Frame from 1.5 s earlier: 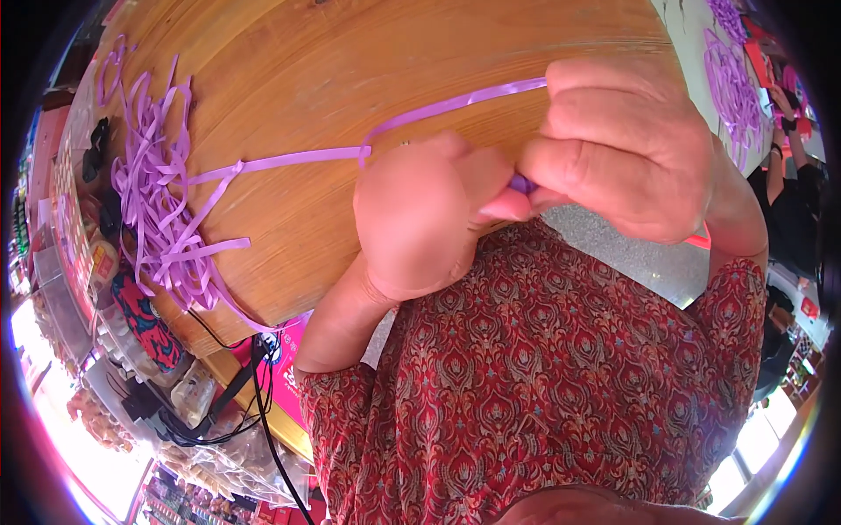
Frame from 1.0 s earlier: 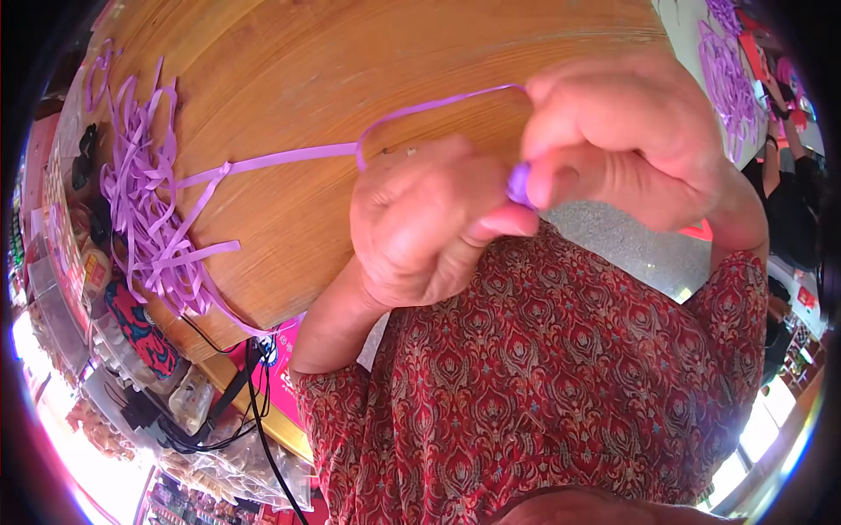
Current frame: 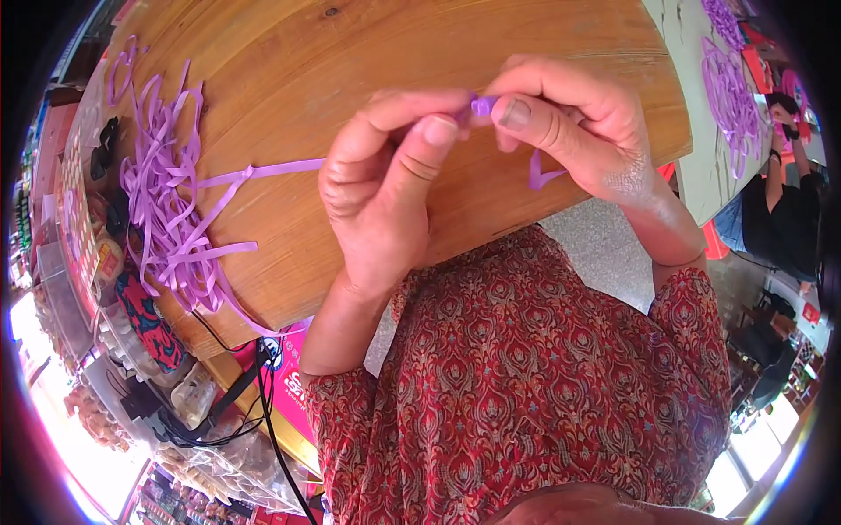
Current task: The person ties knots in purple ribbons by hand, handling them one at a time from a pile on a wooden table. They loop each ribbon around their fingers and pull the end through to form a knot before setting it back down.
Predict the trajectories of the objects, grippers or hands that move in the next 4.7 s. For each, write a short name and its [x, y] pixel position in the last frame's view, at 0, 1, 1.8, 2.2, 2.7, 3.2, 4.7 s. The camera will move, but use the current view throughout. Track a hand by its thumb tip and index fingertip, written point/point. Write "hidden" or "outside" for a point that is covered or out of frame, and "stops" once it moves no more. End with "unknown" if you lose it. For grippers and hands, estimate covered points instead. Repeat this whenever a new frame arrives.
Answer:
purple ribbon with plastic clasp: [482, 108] [468, 102] [472, 110] [474, 119] [480, 117] [479, 121] [518, 163]
left hand: [451, 128]/[444, 90] [461, 130]/[454, 100] [464, 129]/[456, 102] [467, 133]/[463, 110] [470, 134]/[462, 114] [472, 134]/[465, 118] [484, 188]/[499, 153]
right hand: [497, 116]/[487, 126] [487, 112]/[469, 84] [501, 123]/[477, 83] [503, 131]/[481, 89] [505, 128]/[484, 98] [516, 122]/[511, 92] [542, 185]/[538, 144]

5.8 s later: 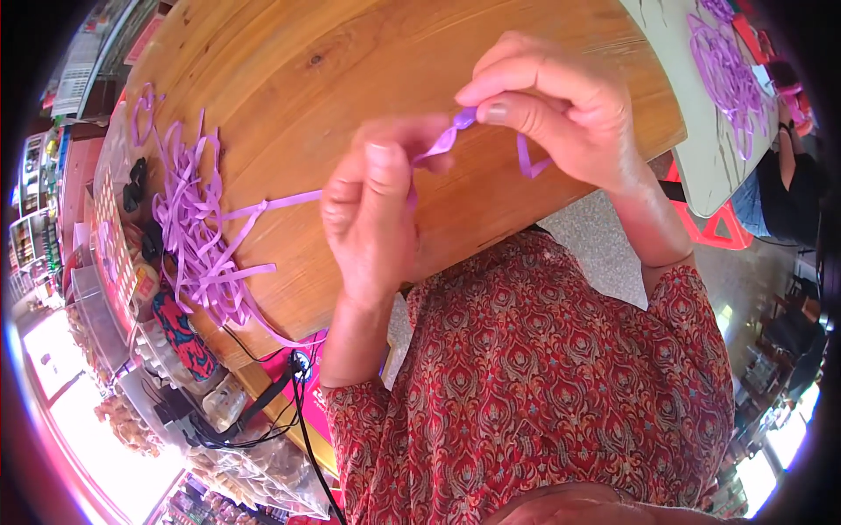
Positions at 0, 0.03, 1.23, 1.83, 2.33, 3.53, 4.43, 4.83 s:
purple ribbon with plastic clasp: [464, 119] [471, 115] [548, 121] [533, 139] [512, 153] [532, 212] [569, 121] [656, 101]
left hand: [412, 141]/[427, 121] [406, 136]/[420, 114] [531, 151]/[531, 89] [523, 163]/[517, 125] [510, 169]/[507, 138] [543, 220]/[530, 199] [478, 146]/[475, 133] [448, 106]/[439, 93]
right hand: [484, 117]/[467, 94] [492, 113]/[474, 92] [589, 128]/[574, 95] [557, 154]/[565, 107] [546, 167]/[546, 127] [545, 233]/[543, 218] [707, 94]/[679, 119] [760, 123]/[736, 143]

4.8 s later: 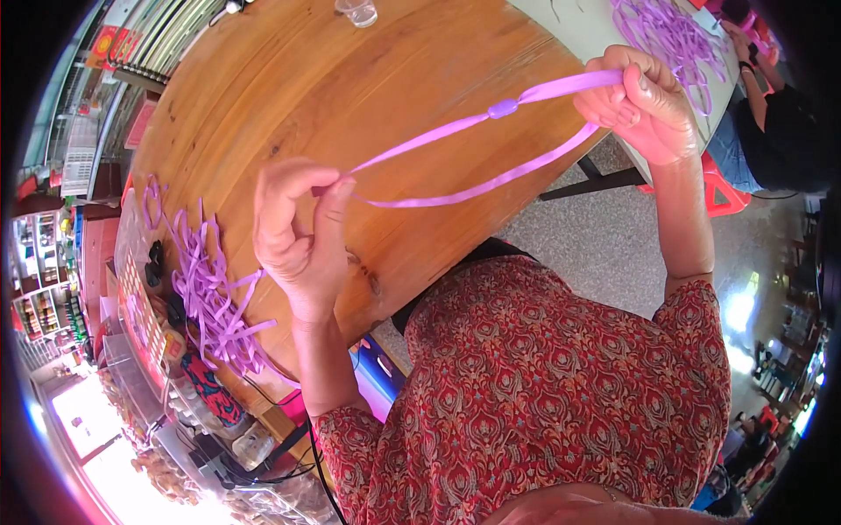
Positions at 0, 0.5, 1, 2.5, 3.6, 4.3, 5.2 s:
purple ribbon with plastic clasp: [502, 109] [468, 98] [484, 70] [420, 123] [367, 169] [392, 195] [398, 216]
left hand: [347, 178]/[330, 175] [314, 128]/[306, 132] [355, 102]/[350, 130] [247, 172]/[252, 158] [369, 177]/[365, 164] [392, 203]/[391, 194] [374, 222]/[387, 223]
right hand: [641, 67]/[631, 103] [653, 95]/[639, 129] [676, 79]/[658, 92] [694, 36]/[683, 30] [408, 153]/[378, 141] [408, 198]/[387, 185] [412, 230]/[391, 204]

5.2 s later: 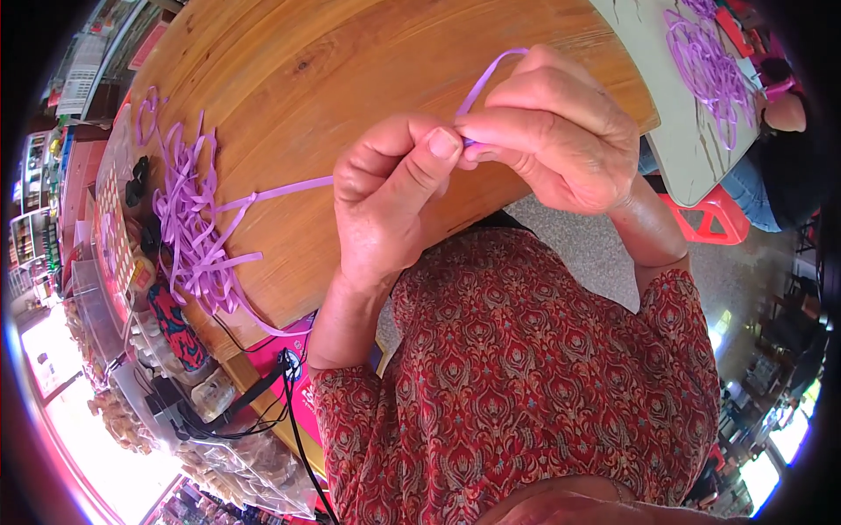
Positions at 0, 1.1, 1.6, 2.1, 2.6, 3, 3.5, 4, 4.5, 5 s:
purple ribbon with plastic clasp: [469, 140] [469, 104] [473, 174] [458, 96] [451, 114] [446, 120] [465, 134] [442, 146] [422, 147] [408, 178]
left hand: [439, 141]/[451, 146] [464, 194]/[482, 220] [479, 188]/[474, 173] [472, 186]/[460, 164] [479, 217]/[465, 199] [399, 143]/[433, 172] [455, 162]/[401, 98] [454, 165]/[436, 121] [387, 164]/[391, 130] [414, 196]/[398, 161]
right hand: [476, 161]/[472, 122] [523, 191]/[495, 168] [490, 167]/[465, 128] [467, 192]/[485, 154] [462, 207]/[486, 193] [452, 182]/[465, 153] [475, 147]/[445, 122] [455, 133]/[419, 131] [454, 139]/[423, 121] [433, 193]/[402, 153]

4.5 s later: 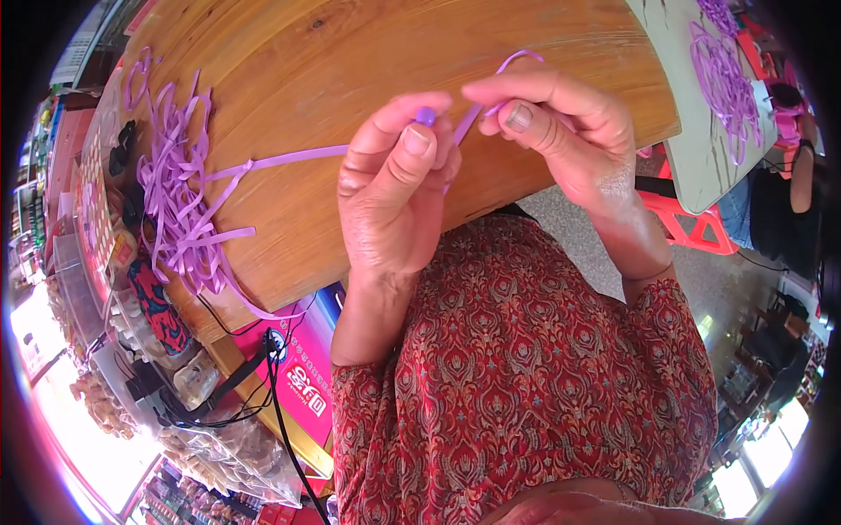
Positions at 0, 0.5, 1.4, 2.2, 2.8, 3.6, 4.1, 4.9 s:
purple ribbon with plastic clasp: [468, 121] [449, 154] [441, 135] [406, 129] [396, 132] [421, 137] [427, 133] [410, 126]
left hand: [425, 135]/[430, 96] [452, 175]/[436, 133] [436, 143]/[432, 123] [325, 58]/[320, 45] [323, 60]/[320, 56] [284, 55]/[286, 49] [289, 58]/[289, 44] [291, 66]/[292, 54]
right hand: [508, 116]/[472, 92] [473, 174]/[451, 124] [461, 132]/[446, 113] [410, 69]/[394, 58] [382, 59]/[366, 45] [350, 86]/[350, 74] [352, 63]/[350, 50] [331, 54]/[341, 43]

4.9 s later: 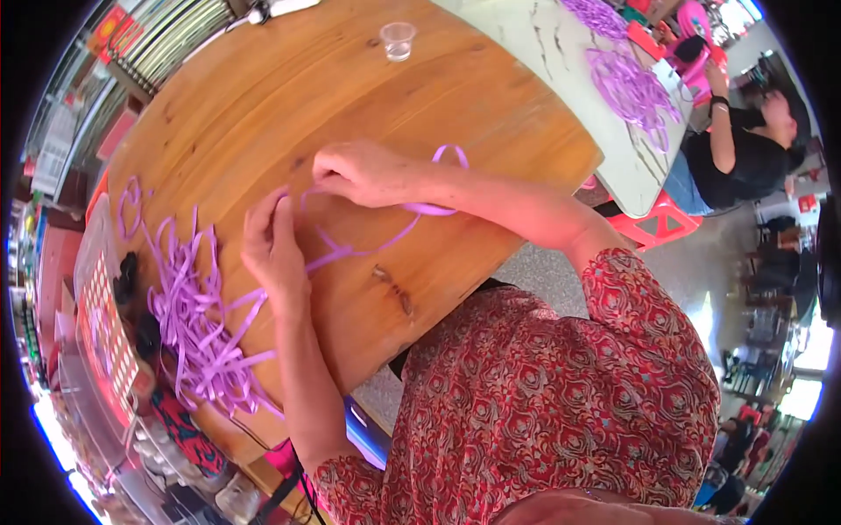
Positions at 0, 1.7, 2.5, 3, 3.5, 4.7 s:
purple ribbon with plastic clasp: [394, 238] hidden [174, 200] [144, 194] [174, 170] [166, 276]
looped purple ribbon: [130, 207] [130, 207] [130, 207] [142, 222] hidden [145, 298]
left hand: [288, 202]/[287, 191] [323, 197]/[309, 191] [334, 203]/[318, 190] [329, 206]/[315, 195] [334, 202]/[325, 193] [328, 220]/[322, 220]

